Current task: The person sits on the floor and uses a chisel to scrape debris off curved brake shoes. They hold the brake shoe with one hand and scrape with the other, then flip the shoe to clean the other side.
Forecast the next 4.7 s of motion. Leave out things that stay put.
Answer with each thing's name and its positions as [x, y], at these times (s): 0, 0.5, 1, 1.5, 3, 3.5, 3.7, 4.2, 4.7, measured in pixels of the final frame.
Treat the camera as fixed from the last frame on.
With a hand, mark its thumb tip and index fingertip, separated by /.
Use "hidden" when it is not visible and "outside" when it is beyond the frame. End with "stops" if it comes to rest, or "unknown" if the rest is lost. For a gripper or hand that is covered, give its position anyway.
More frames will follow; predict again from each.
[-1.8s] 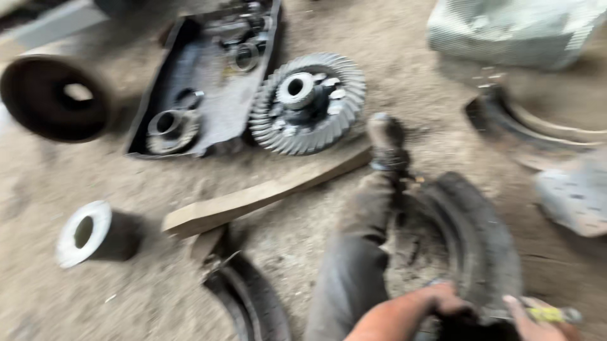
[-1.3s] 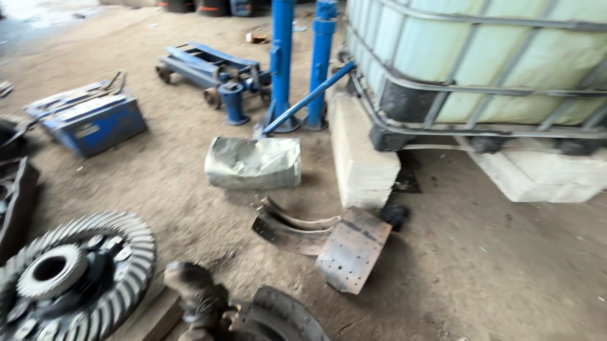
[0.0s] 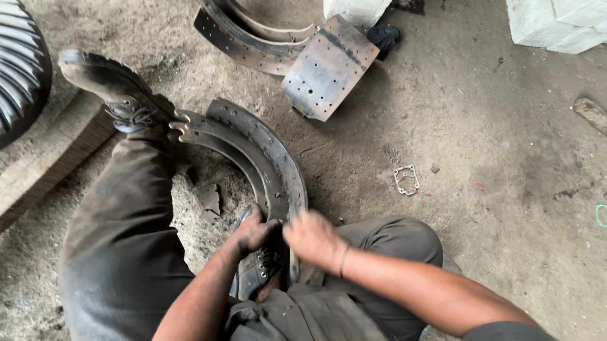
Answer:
yellow-handled chisel: [293, 258] [294, 259] [292, 239] [310, 177] [313, 178] [294, 190] [288, 200] [287, 248] [307, 201]
right hand: [293, 238]/[295, 237] [294, 234]/[297, 233] [291, 226]/[290, 220] [294, 183]/[293, 182] [297, 182]/[295, 183] [286, 190]/[286, 192] [280, 206]/[282, 206] [287, 241]/[279, 222] [294, 199]/[291, 196]

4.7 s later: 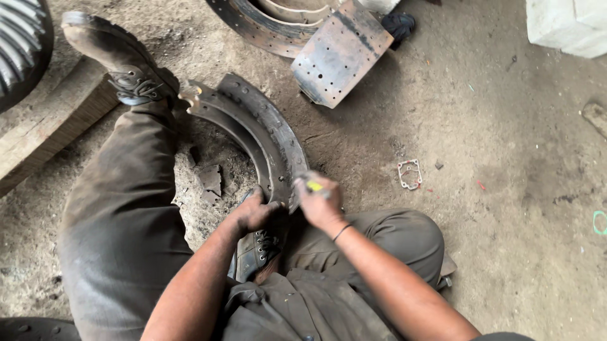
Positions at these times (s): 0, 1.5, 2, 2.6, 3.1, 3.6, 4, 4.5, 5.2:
yellow-handled chisel: [312, 186] [311, 177] [317, 178] [298, 231] [303, 201] [292, 156] [291, 159] [291, 138] [287, 136]
right hand: [298, 183]/[296, 179] [294, 179]/[292, 178] [296, 183]/[297, 183] [287, 220]/[287, 212] [290, 193]/[290, 190] [282, 158]/[288, 167] [276, 158]/[281, 163] [276, 143]/[287, 153] [279, 139]/[289, 146]

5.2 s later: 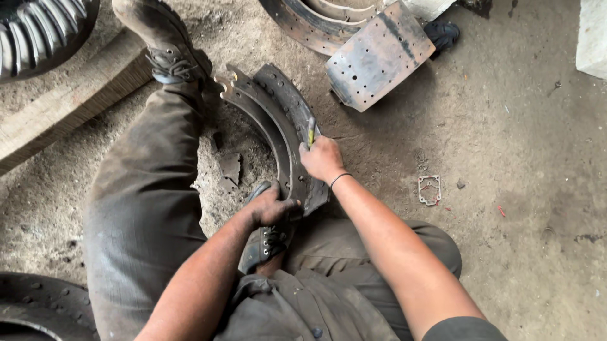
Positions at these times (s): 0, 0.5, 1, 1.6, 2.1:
yellow-handled chisel: [310, 136] [311, 132] [311, 129] [310, 129] [315, 175]
right hand: [302, 138]/[310, 147] [304, 137]/[313, 143] [304, 135]/[311, 143] [298, 136]/[306, 143] [307, 172]/[307, 167]

